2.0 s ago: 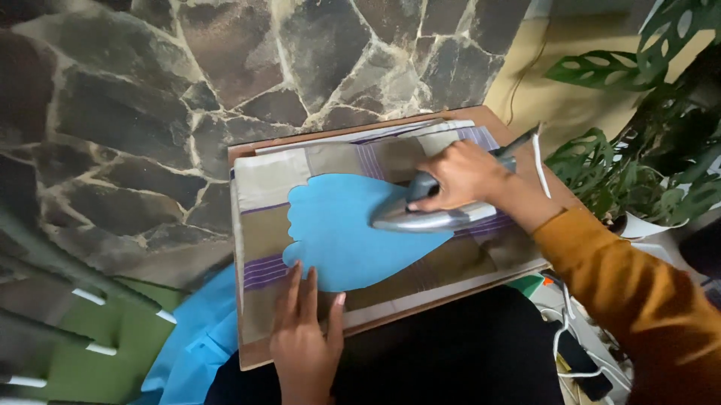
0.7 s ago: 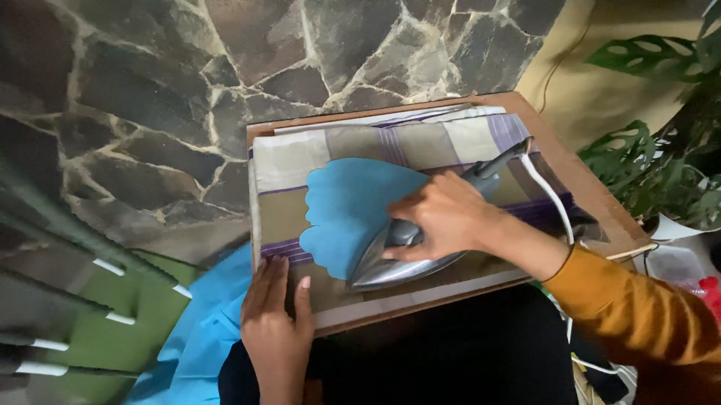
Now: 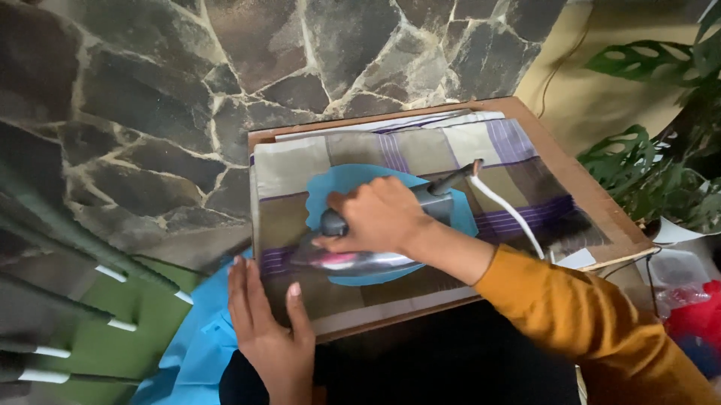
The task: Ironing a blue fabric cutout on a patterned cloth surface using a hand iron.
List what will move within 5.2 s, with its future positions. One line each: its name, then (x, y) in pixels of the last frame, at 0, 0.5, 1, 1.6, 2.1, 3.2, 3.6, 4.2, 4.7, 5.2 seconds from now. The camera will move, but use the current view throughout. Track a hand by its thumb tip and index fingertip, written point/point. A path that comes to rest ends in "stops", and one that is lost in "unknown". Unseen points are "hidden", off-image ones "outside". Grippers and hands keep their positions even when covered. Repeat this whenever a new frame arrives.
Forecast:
grey and silver hand iron: (375, 239) (415, 208) (365, 180) (381, 214) (404, 241) (425, 218) (375, 179) (437, 177) (476, 200) (459, 238)
left hand: (297, 290)/(255, 263) (386, 285)/(362, 265) (390, 287)/(363, 263) (387, 305)/(359, 282) (346, 315)/(333, 306) (397, 291)/(366, 260) (398, 290)/(366, 258) (398, 291)/(367, 260) (399, 291)/(364, 260) (360, 292)/(329, 260)
right hand: (319, 242)/(350, 210) (368, 198)/(413, 181) (313, 166)/(352, 153) (332, 206)/(372, 186) (357, 239)/(392, 215) (377, 209)/(411, 190) (328, 164)/(367, 146) (395, 163)/(439, 149) (443, 204)/(470, 183) (426, 249)/(447, 213)

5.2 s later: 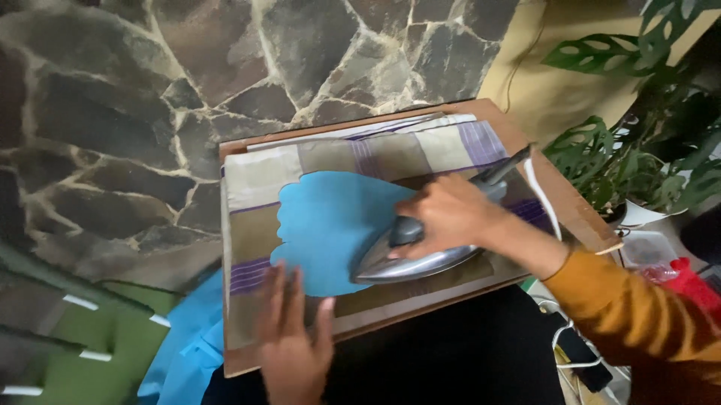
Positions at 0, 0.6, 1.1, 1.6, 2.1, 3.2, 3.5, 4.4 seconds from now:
grey and silver hand iron: (428, 240) (397, 192) (444, 158) (441, 155) (442, 173) (356, 180) (366, 193) (354, 251)
left hand: (331, 303)/(298, 272) (282, 306)/(261, 285) (276, 308)/(254, 278) (288, 303)/(269, 288) (297, 303)/(274, 287) (382, 311)/(359, 279) (382, 311)/(358, 280) (301, 308)/(259, 276)
right hand: (397, 253)/(415, 216) (367, 182)/(401, 166) (416, 146)/(444, 129) (413, 146)/(445, 131) (405, 159)/(439, 145) (318, 171)/(344, 154) (332, 189)/(361, 174) (310, 253)/(340, 230)

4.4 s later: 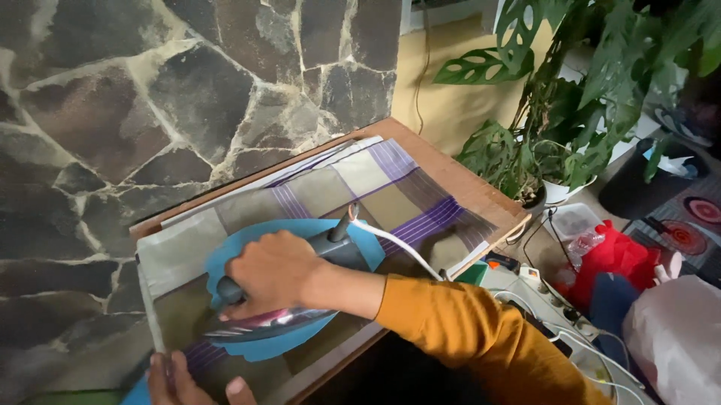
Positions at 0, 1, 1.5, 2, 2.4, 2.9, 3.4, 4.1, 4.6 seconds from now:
grey and silver hand iron: (287, 298) (269, 231) (340, 254) (353, 227) (355, 182) (349, 178) stops
blue scalloped fabric cutout: (284, 283) (284, 283) (284, 283) (284, 283) (284, 283) (284, 283) (288, 281) (224, 211) (288, 266)
left hand: (234, 378)/(181, 356) (329, 353)/(294, 324) (325, 353)/(294, 325) (323, 358)/(293, 330) (326, 366)/(295, 335) (211, 266)/(203, 249) (235, 242)/(223, 235) (130, 177)/(112, 166) (258, 338)/(271, 327)
right hand: (231, 317)/(261, 283) (217, 243)/(253, 217) (293, 263)/(328, 236) (316, 231)/(348, 209) (318, 184)/(338, 165) (294, 235)/(298, 234) (290, 227)/(281, 208) (319, 158)/(315, 159) (365, 238)/(351, 240)

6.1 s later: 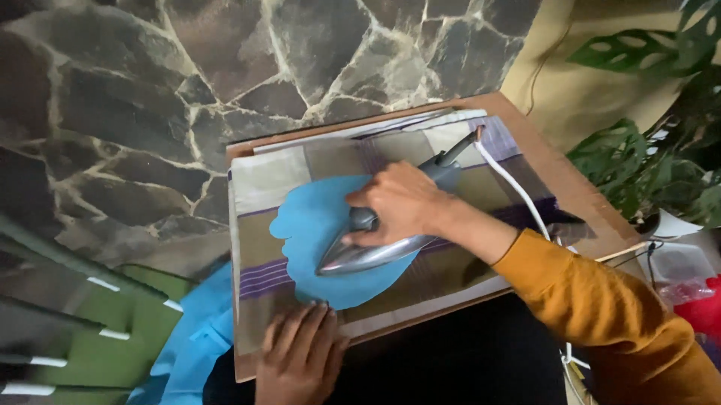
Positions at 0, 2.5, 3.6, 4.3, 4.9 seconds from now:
grey and silver hand iron: (385, 233) (352, 208) (326, 203) (363, 270) (458, 210)
right hand: (355, 238)/(373, 210) (308, 213)/(331, 186) (272, 201)/(302, 175) (307, 297)/(333, 264) (428, 220)/(432, 185)

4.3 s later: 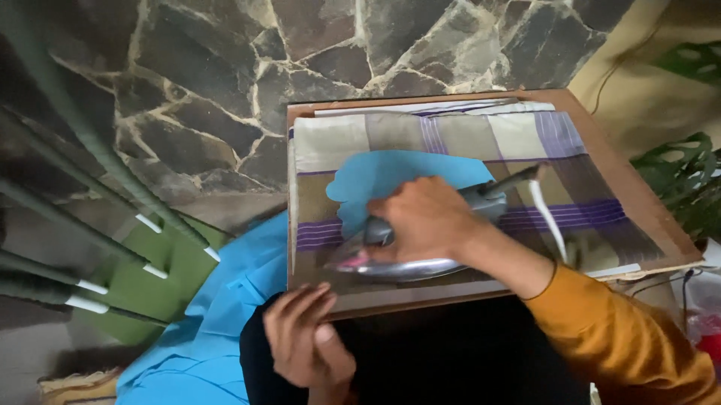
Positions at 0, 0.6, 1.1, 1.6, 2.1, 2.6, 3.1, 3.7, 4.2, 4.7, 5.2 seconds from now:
grey and silver hand iron: (415, 243) (517, 197) (442, 250) (450, 214) (414, 196) (437, 190) (387, 178) (428, 159) (482, 158) (503, 201) (451, 240)
left hand: (329, 318)/(335, 297) (372, 259)/(371, 248) (316, 285)/(334, 250) (310, 292)/(330, 252) (333, 288)/(349, 260) (373, 280)/(372, 258) (399, 286)/(383, 259) (400, 282)/(384, 257) (399, 280)/(384, 256) (355, 271)/(354, 249) (320, 282)/(317, 249)
right hand: (364, 259)/(392, 231) (489, 202)/(496, 168) (414, 267)/(419, 231) (416, 221)/(438, 194) (374, 199)/(411, 171) (396, 197)/(430, 166) (343, 179)/(370, 147) (387, 153)/(421, 129) (441, 145)/(482, 130) (468, 205)/(497, 184) (420, 258)/(428, 222)

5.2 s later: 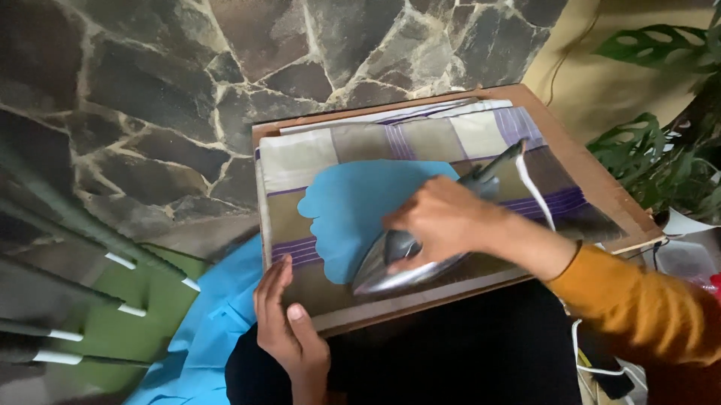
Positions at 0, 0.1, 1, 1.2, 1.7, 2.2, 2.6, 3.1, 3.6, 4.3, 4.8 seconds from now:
grey and silver hand iron: (422, 244) (433, 225) (358, 240) (356, 213) (355, 189) (411, 160) (475, 135) (579, 111) stops
blue scalloped fabric cutout: (370, 214) (370, 214) (370, 214) (370, 214) (370, 214) (370, 214) (370, 214) (370, 214) (390, 212) (410, 123) (403, 217)
left hand: (295, 301)/(291, 268) (295, 300)/(292, 267) (296, 305)/(294, 272) (337, 295)/(333, 271) (369, 296)/(357, 277) (365, 292)/(355, 275) (348, 286)/(336, 275) (328, 191)/(311, 167) (338, 173)/(324, 169) (340, 176)/(341, 171) (367, 283)/(375, 268)
right hand: (395, 265)/(400, 228) (409, 241)/(421, 208) (357, 236)/(375, 200) (344, 215)/(368, 174) (337, 189)/(376, 161) (372, 160)/(408, 143) (423, 129)/(452, 105) (382, 159)/(394, 159) (392, 172)/(393, 149) (457, 119)/(450, 116) (480, 175)/(456, 153)

